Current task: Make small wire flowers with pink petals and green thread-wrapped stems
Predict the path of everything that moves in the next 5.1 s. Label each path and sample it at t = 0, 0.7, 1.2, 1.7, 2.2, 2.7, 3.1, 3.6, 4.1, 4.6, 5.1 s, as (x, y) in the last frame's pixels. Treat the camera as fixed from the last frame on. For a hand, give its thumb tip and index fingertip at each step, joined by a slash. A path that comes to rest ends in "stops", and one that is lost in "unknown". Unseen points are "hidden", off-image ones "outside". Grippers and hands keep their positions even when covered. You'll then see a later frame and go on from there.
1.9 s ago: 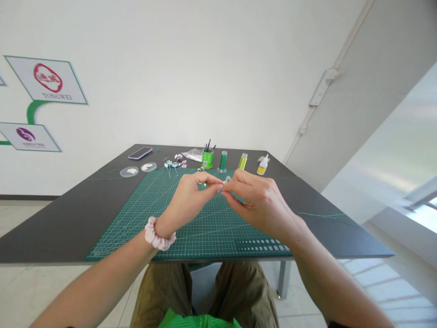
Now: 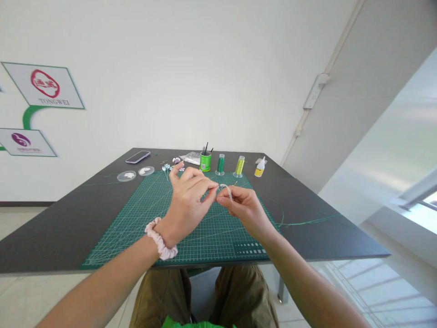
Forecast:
wire stem with pale pink petal strip: (224, 186) (217, 187) (224, 195) (222, 190) (219, 185) (216, 186) (221, 192) (218, 192) (219, 185) (216, 187) (219, 195)
long green thread: (290, 224) (301, 215) (318, 218) (296, 220) (285, 220) (293, 216) (322, 219) (306, 223) (288, 226) (305, 221) (321, 227)
left hand: (215, 183)/(218, 191) (211, 189)/(214, 198) (213, 195)/(218, 197) (211, 192)/(217, 193) (210, 186)/(213, 188) (211, 190)/(214, 192) (212, 194)/(215, 197) (209, 193)/(213, 196) (210, 187)/(213, 190) (212, 191)/(214, 198) (208, 197)/(213, 201)
right hand: (216, 197)/(221, 207) (226, 185)/(224, 197) (216, 181)/(220, 187) (210, 187)/(215, 191) (210, 197)/(213, 203) (221, 194)/(219, 205) (222, 176)/(221, 186) (209, 183)/(214, 187) (210, 203)/(214, 211) (222, 184)/(222, 198) (209, 178)/(214, 185)

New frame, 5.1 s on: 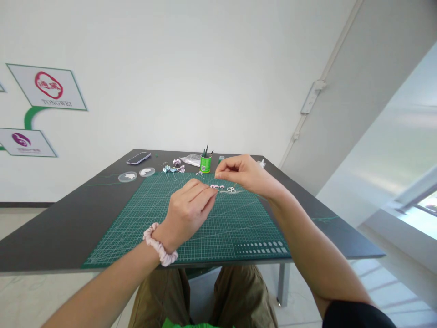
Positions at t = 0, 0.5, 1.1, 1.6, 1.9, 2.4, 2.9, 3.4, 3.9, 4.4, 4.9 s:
long green thread: (318, 219) (299, 221) (300, 214) (316, 217) (305, 219) (296, 218) (314, 213) (303, 217) (290, 217) (307, 214) (301, 217)
right hand: (215, 176)/(220, 182) (210, 191)/(218, 196) (224, 188)/(224, 202) (218, 175)/(223, 182) (215, 187)/(222, 192) (217, 202)/(225, 210) (226, 180)/(231, 190) (215, 183)/(223, 189) (215, 200)/(225, 209) (223, 178)/(228, 187) (216, 184)/(221, 190)

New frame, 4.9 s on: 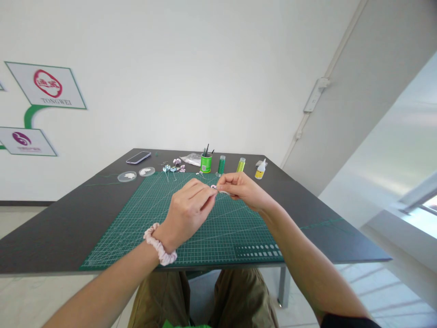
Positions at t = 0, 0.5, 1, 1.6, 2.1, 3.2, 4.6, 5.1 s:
long green thread: (307, 226) (297, 228) (314, 227) (299, 228) (299, 225) (309, 227) (295, 226) (295, 218)
left hand: (216, 193)/(218, 197) (215, 191)/(218, 193) (215, 195)/(217, 199) (211, 191)/(214, 195) (214, 193)/(216, 196) (216, 195)/(219, 200) (207, 186)/(209, 192) (211, 188)/(211, 196)
right hand: (215, 187)/(220, 193) (215, 203)/(227, 213) (223, 183)/(228, 194) (214, 197)/(217, 205) (220, 196)/(227, 209) (226, 190)/(234, 198) (218, 196)/(227, 208) (221, 197)/(224, 212)

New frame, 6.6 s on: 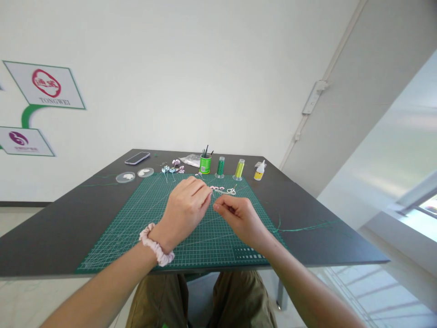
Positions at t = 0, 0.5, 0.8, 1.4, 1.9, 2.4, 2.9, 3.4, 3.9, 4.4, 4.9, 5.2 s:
long green thread: (291, 231) (300, 225) (310, 231) (295, 232) (290, 229) (295, 225) (308, 231) (289, 227) (297, 227) (311, 232) (290, 230) (290, 227)
left hand: (210, 191)/(210, 199) (212, 196)/(210, 205) (210, 198)/(209, 206) (208, 193)/(208, 200) (210, 191)/(209, 197) (212, 196)/(210, 203) (210, 198)/(211, 204) (209, 191)/(209, 198) (213, 195)/(211, 203) (212, 200)/(212, 207) (207, 192)/(209, 200) (211, 192)/(212, 200)
right hand: (215, 205)/(220, 218) (222, 191)/(222, 205) (219, 186)/(226, 198) (214, 197)/(219, 206) (215, 203)/(219, 216) (221, 189)/(221, 202) (215, 189)/(221, 199) (210, 205)/(217, 216) (222, 194)/(223, 208) (217, 187)/(225, 198) (214, 202)/(218, 212) (213, 203)/(218, 215)

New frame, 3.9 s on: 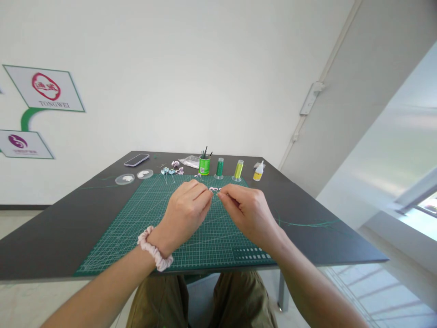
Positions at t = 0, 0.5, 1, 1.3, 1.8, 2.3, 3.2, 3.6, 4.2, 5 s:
long green thread: (294, 224) (307, 229) (287, 227) (287, 225) (289, 227) (288, 228) (288, 230) (290, 226) (303, 227) (291, 229)
right hand: (220, 194)/(222, 207) (216, 187)/(224, 198) (213, 202)/(217, 211) (212, 202)/(217, 214) (211, 200)/(220, 214) (217, 191)/(218, 201) (213, 206)/(217, 218) (219, 200)/(223, 216) (216, 187)/(224, 198) (215, 205)/(221, 218)

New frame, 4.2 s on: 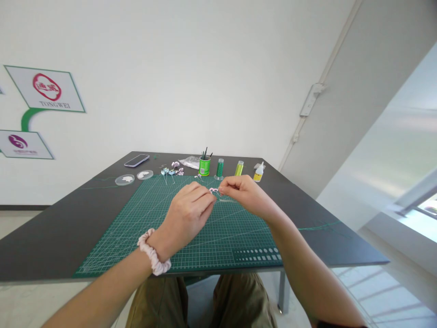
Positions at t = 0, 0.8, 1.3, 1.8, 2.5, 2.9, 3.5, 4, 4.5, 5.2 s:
long green thread: (306, 229) (293, 230) (305, 229) (304, 230) (294, 230) (305, 227) (303, 230) (293, 231) (301, 231) (304, 235)
right hand: (218, 188)/(225, 199) (217, 206)/(222, 219) (223, 191)/(233, 206) (217, 196)/(223, 204) (219, 204)/(226, 219) (221, 191)/(230, 205) (217, 196)/(223, 205) (215, 204)/(219, 215) (224, 191)/(226, 204) (217, 199)/(222, 207)

